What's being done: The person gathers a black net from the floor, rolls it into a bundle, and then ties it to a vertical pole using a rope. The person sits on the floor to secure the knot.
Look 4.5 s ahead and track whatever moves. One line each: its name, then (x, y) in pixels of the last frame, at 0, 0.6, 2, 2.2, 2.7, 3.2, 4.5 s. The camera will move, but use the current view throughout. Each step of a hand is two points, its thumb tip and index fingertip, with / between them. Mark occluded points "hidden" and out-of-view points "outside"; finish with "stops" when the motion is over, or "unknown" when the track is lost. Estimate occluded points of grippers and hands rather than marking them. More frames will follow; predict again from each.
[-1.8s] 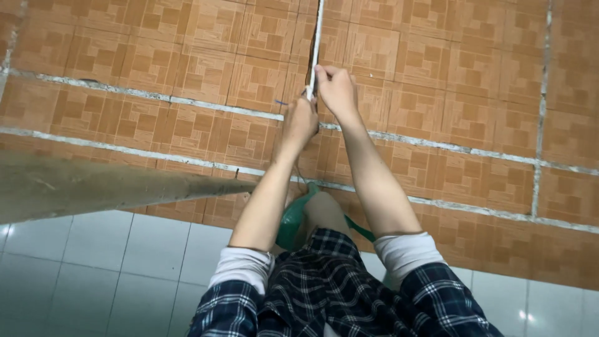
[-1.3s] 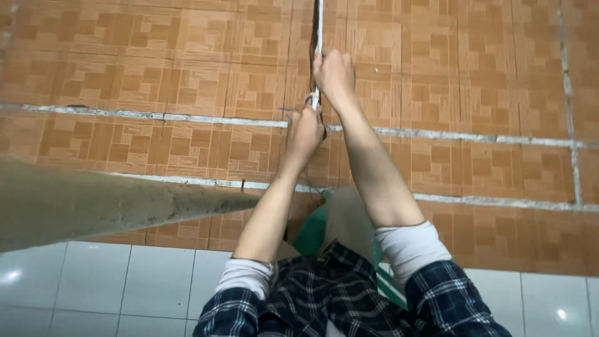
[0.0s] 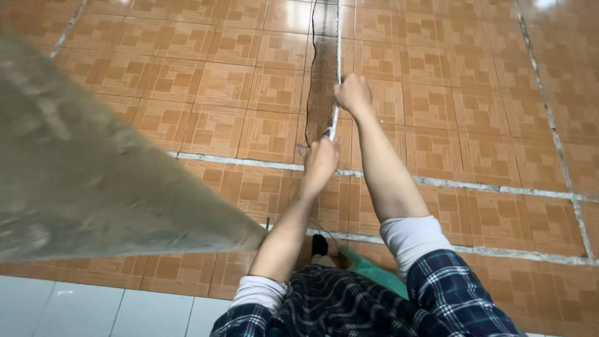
black net with white edge tape: (325, 117) (338, 118) (331, 84) (337, 82) (346, 75) (353, 83) (339, 53)
left hand: (338, 143)/(335, 151) (329, 112)/(316, 109) (326, 77)/(320, 73) (339, 76)/(334, 75) (353, 80)/(345, 90) (362, 87)/(359, 94) (335, 26)/(331, 32)
right hand: (336, 86)/(342, 84) (365, 94)/(363, 91) (339, 90)/(336, 86) (341, 91)/(340, 87) (347, 100)/(345, 103) (353, 49)/(356, 53) (357, 41)/(355, 43)

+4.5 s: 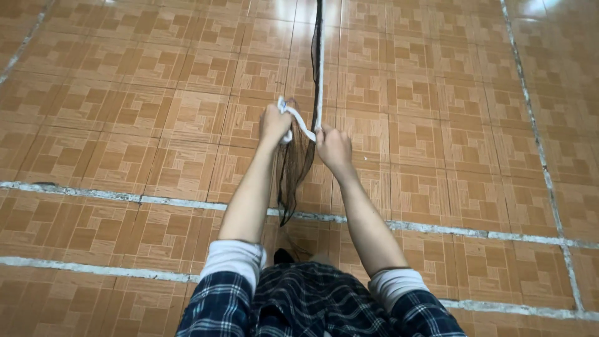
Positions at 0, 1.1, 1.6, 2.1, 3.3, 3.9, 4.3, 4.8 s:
black net with white edge tape: (298, 142) (295, 136) (296, 109) (302, 93) (315, 77) (311, 62) (301, 57) (293, 48)
left hand: (291, 112)/(288, 114) (292, 114)/(284, 99) (297, 114)/(292, 108) (291, 82)/(288, 79) (319, 58)/(312, 56) (311, 53)/(304, 48) (298, 52)/(295, 50) (286, 30)/(282, 28)
right hand: (317, 132)/(316, 130) (308, 122)/(303, 125) (294, 64)/(299, 66) (319, 65)/(320, 71) (321, 68)/(317, 74) (306, 16)/(313, 30) (305, 5)/(306, 11) (315, 8)/(319, 21)

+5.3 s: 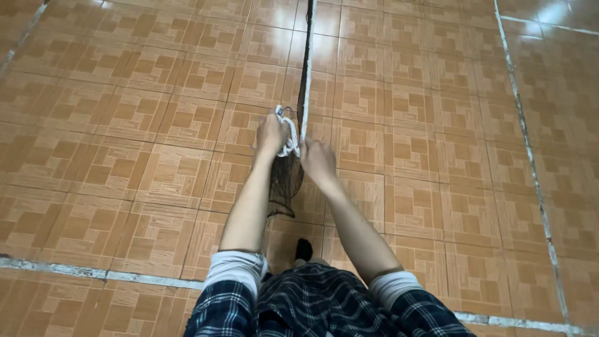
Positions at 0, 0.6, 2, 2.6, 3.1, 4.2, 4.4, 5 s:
black net with white edge tape: (290, 150) (306, 143) (294, 118) (285, 88) (287, 82) (304, 91) (307, 82) (309, 38)
left hand: (283, 124)/(277, 114) (327, 121)/(306, 110) (282, 94)/(277, 93) (284, 67)/(279, 65) (302, 67)/(288, 63) (303, 68)/(296, 67) (305, 57)/(298, 56) (299, 10)/(292, 7)
right hand: (301, 145)/(299, 148) (311, 141)/(309, 142) (315, 78)/(315, 81) (296, 79)/(295, 85) (293, 76)/(291, 80) (308, 20)/(311, 30) (314, 20)/(319, 31) (322, 19)/(321, 25)

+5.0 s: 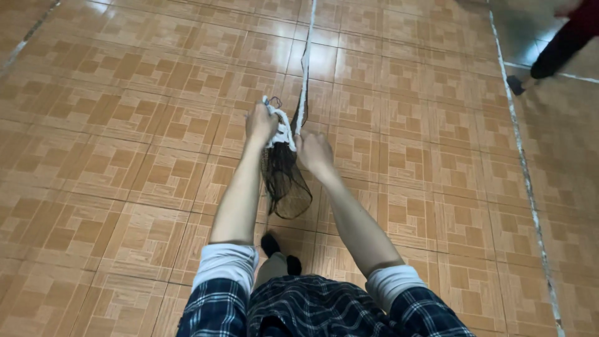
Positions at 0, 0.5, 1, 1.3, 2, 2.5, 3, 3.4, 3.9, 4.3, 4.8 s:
black net with white edge tape: (283, 150) (281, 147) (284, 151) (287, 151) (270, 142) (260, 111) (283, 88) (294, 73) (293, 83) (297, 91) (289, 86)
left hand: (273, 115)/(266, 109) (293, 114)/(284, 114) (293, 126)/(285, 121) (285, 126)/(279, 118) (268, 120)/(264, 116) (253, 86)/(248, 81) (280, 65)/(275, 62) (295, 50)/(288, 43) (303, 66)/(295, 63) (298, 75)/(286, 63) (288, 63)/(282, 58)
right hand: (296, 137)/(297, 139) (291, 137)/(289, 142) (288, 140)/(287, 143) (291, 102)/(295, 104) (284, 79)/(286, 83) (286, 79)/(288, 83) (295, 80)/(293, 75) (304, 67)/(301, 63) (299, 78)/(295, 77) (304, 47)/(306, 60) (300, 22)/(301, 29)

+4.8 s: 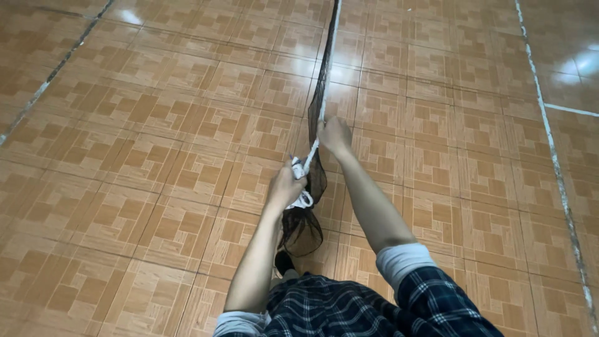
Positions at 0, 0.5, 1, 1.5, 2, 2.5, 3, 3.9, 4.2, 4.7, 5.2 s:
black net with white edge tape: (305, 197) (286, 160) (289, 125) (297, 123) (300, 132) (305, 133) (301, 108) (317, 63) (317, 67) (320, 75) (314, 75)
left hand: (304, 178)/(298, 166) (278, 138)/(273, 131) (292, 100)/(286, 91) (321, 92)/(306, 94) (300, 112)/(295, 101) (305, 114)/(294, 102) (293, 87)/(285, 83) (328, 43)/(314, 35) (333, 50)/(322, 45) (318, 53)/(312, 46) (314, 57)/(308, 51)
right hand: (320, 122)/(321, 125) (320, 123)/(322, 130) (304, 117)/(301, 115) (308, 117)/(304, 119) (316, 91)/(313, 93) (315, 68)/(317, 71) (332, 64)/(332, 67) (327, 60)/(327, 53) (325, 62)/(323, 58) (325, 23)/(328, 29) (319, 5)/(323, 11)

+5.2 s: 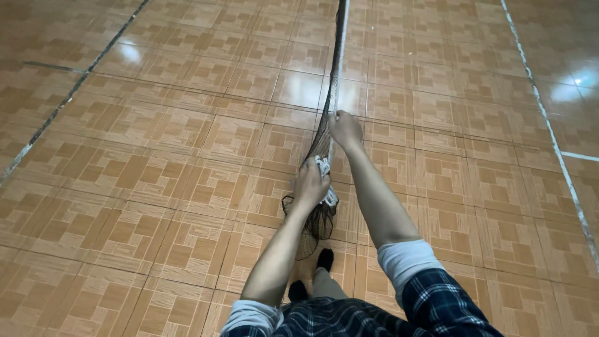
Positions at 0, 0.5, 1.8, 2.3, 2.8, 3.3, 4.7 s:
black net with white edge tape: (326, 195) (307, 171) (345, 126) (353, 136) (354, 133) (338, 121) (339, 60)
left hand: (326, 177)/(318, 166) (301, 148)/(294, 143) (376, 97)/(334, 87) (357, 114)/(347, 105) (357, 109)/(348, 101) (338, 100)/(328, 90) (365, 24)/(341, 19)
right hand: (331, 116)/(334, 117) (339, 120)/(338, 120) (353, 120)/(348, 120) (365, 112)/(360, 116) (354, 60)/(359, 63) (360, 55)/(359, 56) (347, 61)/(344, 65)

